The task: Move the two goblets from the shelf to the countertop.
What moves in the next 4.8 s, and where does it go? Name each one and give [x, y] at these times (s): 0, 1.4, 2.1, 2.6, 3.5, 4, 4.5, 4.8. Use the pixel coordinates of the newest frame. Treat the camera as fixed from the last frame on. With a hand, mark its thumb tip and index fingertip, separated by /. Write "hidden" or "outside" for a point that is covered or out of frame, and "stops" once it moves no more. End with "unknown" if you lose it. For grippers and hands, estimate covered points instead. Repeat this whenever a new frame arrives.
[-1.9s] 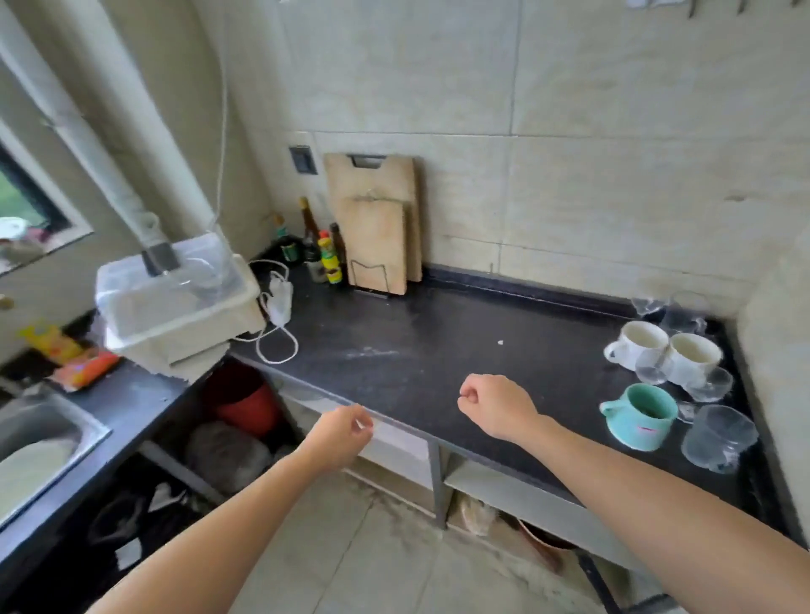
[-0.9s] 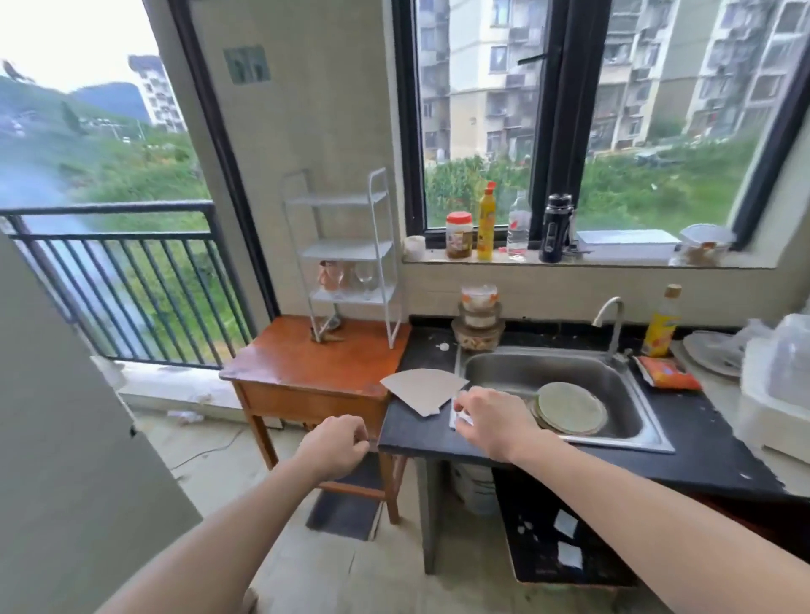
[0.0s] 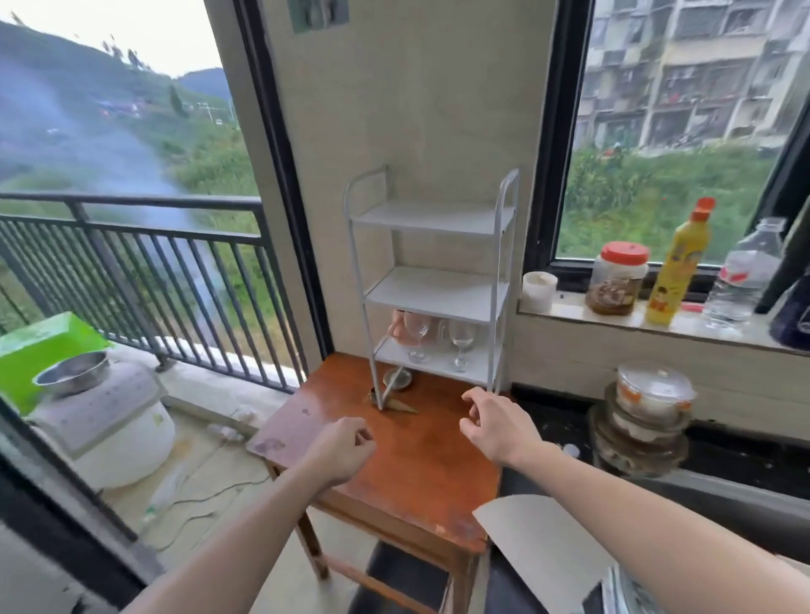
small clear goblet: [416, 333] [400, 332] [568, 500] hidden hidden hidden hidden hidden
small clear goblet: [462, 342] [453, 348] outside hidden hidden hidden hidden hidden
left hand: [372, 443]/[374, 449] [413, 346]/[410, 327] [576, 516]/[594, 485] unknown
right hand: [461, 416]/[463, 392] [439, 346]/[462, 335] [669, 592]/[724, 601] unknown

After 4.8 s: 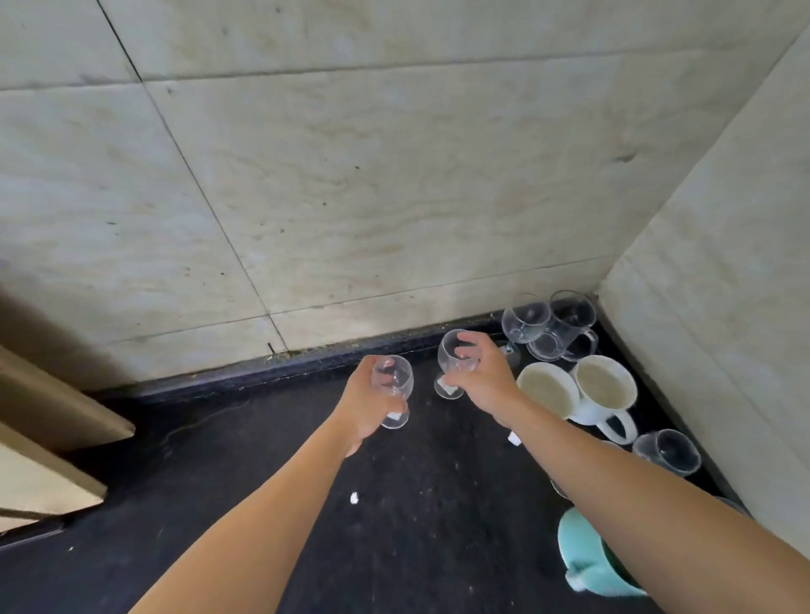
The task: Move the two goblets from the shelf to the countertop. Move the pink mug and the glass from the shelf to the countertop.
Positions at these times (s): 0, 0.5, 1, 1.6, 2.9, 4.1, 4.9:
small clear goblet: [392, 386] [399, 364] stops
left hand: [402, 410]/[412, 376] [413, 389]/[392, 345] [339, 498]/[343, 468] unknown
right hand: [443, 382]/[454, 338] [438, 377]/[457, 338] [451, 436]/[448, 416] unknown

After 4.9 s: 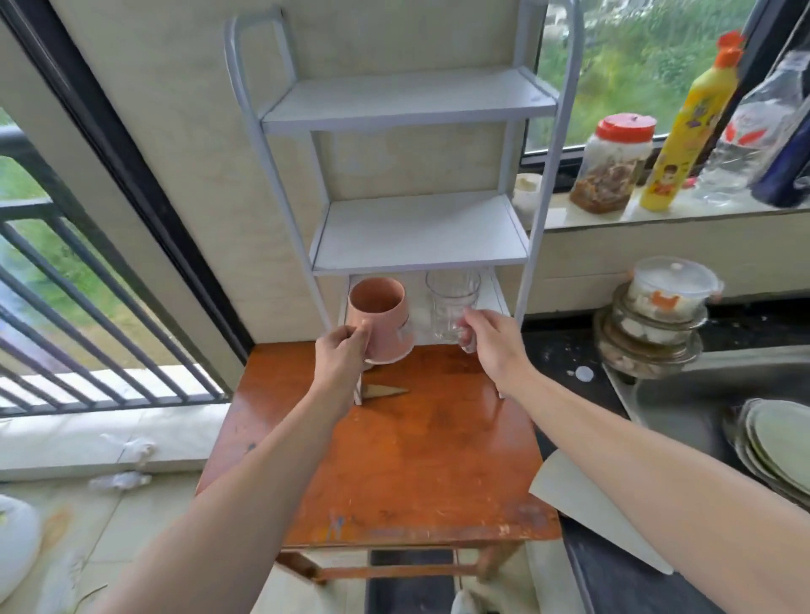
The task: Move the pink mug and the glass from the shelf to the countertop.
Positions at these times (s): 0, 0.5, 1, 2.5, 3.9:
pink mug: [380, 319] [508, 408] outside hidden hidden
patterned clear glass mug: [452, 304] [639, 435] outside hidden hidden
left hand: [365, 322]/[366, 345] [448, 380]/[458, 398] outside unknown
right hand: [465, 307]/[454, 328] [650, 418]/[640, 450] outside unknown

